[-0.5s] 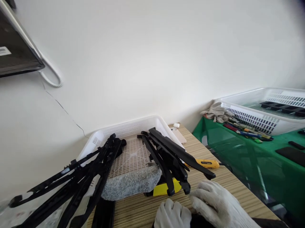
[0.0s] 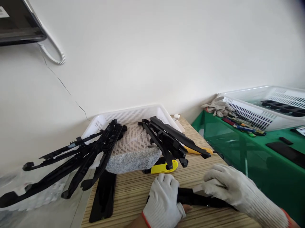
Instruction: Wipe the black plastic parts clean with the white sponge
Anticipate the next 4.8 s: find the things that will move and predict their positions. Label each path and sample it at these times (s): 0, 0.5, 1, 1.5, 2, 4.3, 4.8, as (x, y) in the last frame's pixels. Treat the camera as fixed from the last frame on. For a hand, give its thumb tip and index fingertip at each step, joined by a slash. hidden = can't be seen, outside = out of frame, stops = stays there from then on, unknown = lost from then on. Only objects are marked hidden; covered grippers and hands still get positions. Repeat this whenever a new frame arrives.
white sponge: (200, 189) (215, 187) (191, 190) (194, 187) (218, 167) (191, 183) (191, 183)
long black plastic part: (195, 198) (192, 188) (201, 189) (201, 188) (193, 186) (210, 185) (210, 184)
left hand: (186, 199)/(175, 189) (180, 195)/(171, 184) (181, 194)/(173, 184) (183, 195)/(172, 184) (180, 196)/(173, 185) (185, 196)/(173, 183) (184, 195)/(173, 184)
right hand: (201, 183)/(207, 185) (210, 160)/(213, 167) (187, 161)/(190, 162) (188, 168)/(187, 155) (221, 177)/(210, 161) unknown

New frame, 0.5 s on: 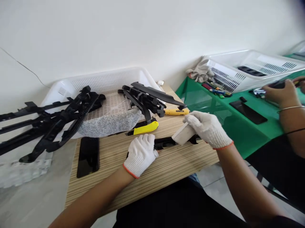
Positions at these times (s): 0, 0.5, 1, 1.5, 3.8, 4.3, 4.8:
white sponge: (183, 134) (165, 141) (166, 138) (188, 121) (165, 136) stops
long black plastic part: (167, 142) (173, 141) (174, 140) (168, 140) (181, 136) (180, 135) (166, 142)
right hand: (183, 116)/(184, 123) (164, 121)/(167, 123) (164, 125)/(164, 116) (189, 129)/(183, 120) unknown

